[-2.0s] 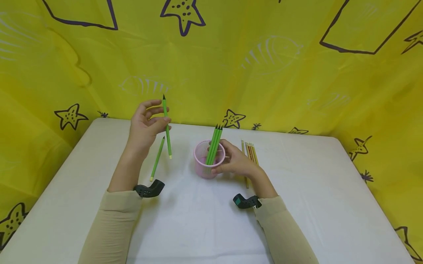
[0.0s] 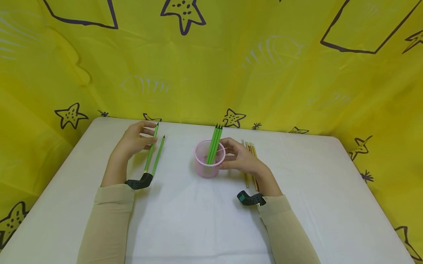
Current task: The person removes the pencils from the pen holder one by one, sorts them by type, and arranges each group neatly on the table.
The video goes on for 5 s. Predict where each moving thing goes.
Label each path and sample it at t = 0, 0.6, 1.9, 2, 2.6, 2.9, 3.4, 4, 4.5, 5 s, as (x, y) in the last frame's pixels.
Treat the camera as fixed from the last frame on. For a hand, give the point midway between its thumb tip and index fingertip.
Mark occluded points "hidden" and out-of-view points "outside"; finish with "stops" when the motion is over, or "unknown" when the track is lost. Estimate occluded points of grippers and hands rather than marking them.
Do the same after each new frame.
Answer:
pink pen holder: (210, 159) (209, 159) (209, 159) (208, 159) (207, 159) (205, 161) (201, 163) stops
green pencil: (151, 149) (153, 153) (157, 156) stops
green pencil: (211, 145) (211, 145) (211, 145) (211, 145) (209, 146) (207, 147) (203, 149) (200, 150) (197, 149) (196, 149)
green pencil: (213, 145) (213, 145) (213, 145) (213, 145) (211, 146) (210, 147) (205, 149) (199, 150) stops
green pencil: (216, 145) (216, 145) (216, 145) (216, 145) (214, 146) (212, 147) (207, 150) stops
left hand: (159, 133) (160, 138) (164, 132) (167, 129) (188, 127) (199, 130) (203, 131) (206, 134) (202, 134) (201, 137)
right hand: (220, 156) (220, 156) (220, 156) (219, 156) (217, 157) (216, 159) (211, 161) stops

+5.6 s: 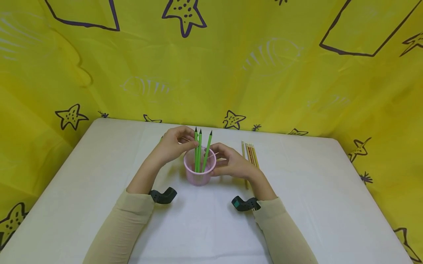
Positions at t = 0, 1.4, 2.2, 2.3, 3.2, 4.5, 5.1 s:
green pencil: (196, 150) (188, 138) (181, 132) (179, 130) (173, 131) (156, 144) (153, 148)
left hand: (200, 141) (189, 125) (182, 120) (179, 118) (175, 118) (162, 126) (161, 131)

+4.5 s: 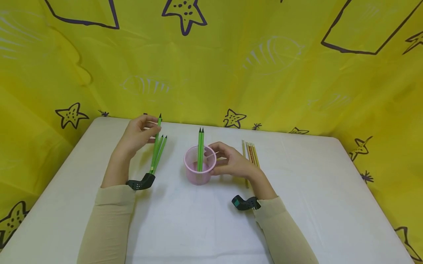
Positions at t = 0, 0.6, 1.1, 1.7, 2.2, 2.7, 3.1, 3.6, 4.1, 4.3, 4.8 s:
green pencil: (156, 143) (154, 147) (151, 150) (151, 153) (153, 159) stops
left hand: (162, 125) (161, 130) (159, 133) (160, 137) (159, 137) (162, 132) (172, 128) (185, 131) (194, 133) (198, 135) (200, 136)

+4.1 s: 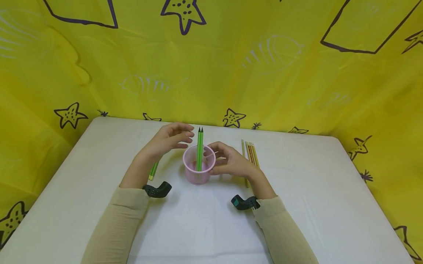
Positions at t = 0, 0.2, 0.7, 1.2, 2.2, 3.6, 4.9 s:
green pencil: (198, 150) (198, 150) (198, 149) (195, 150) (189, 144) (177, 132) (169, 134)
left hand: (194, 133) (197, 134) (199, 136) (199, 138) (191, 131) (177, 116) (172, 117)

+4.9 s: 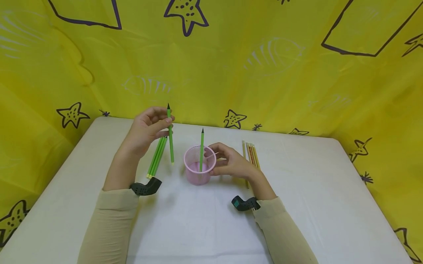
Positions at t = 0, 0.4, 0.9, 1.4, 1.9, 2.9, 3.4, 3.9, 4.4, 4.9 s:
green pencil: (171, 134) (172, 142) (171, 146) (169, 149) (168, 150) (167, 153) (166, 154) (164, 157) stops
left hand: (174, 117) (177, 124) (177, 128) (177, 131) (177, 133) (177, 136) (175, 136) (173, 137) (172, 131) (182, 126)

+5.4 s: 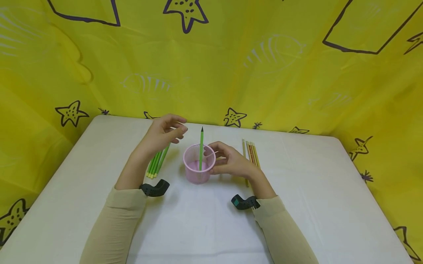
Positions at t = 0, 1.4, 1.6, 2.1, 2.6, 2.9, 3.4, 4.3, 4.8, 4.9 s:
green pencil: (201, 149) (201, 148) (201, 148) (199, 148) (198, 148) (196, 147) (195, 146) (190, 142) (185, 138) (185, 137)
left hand: (190, 126) (204, 132) (204, 134) (204, 137) (202, 134) (201, 133) (202, 132) (198, 127) (192, 123) (191, 123)

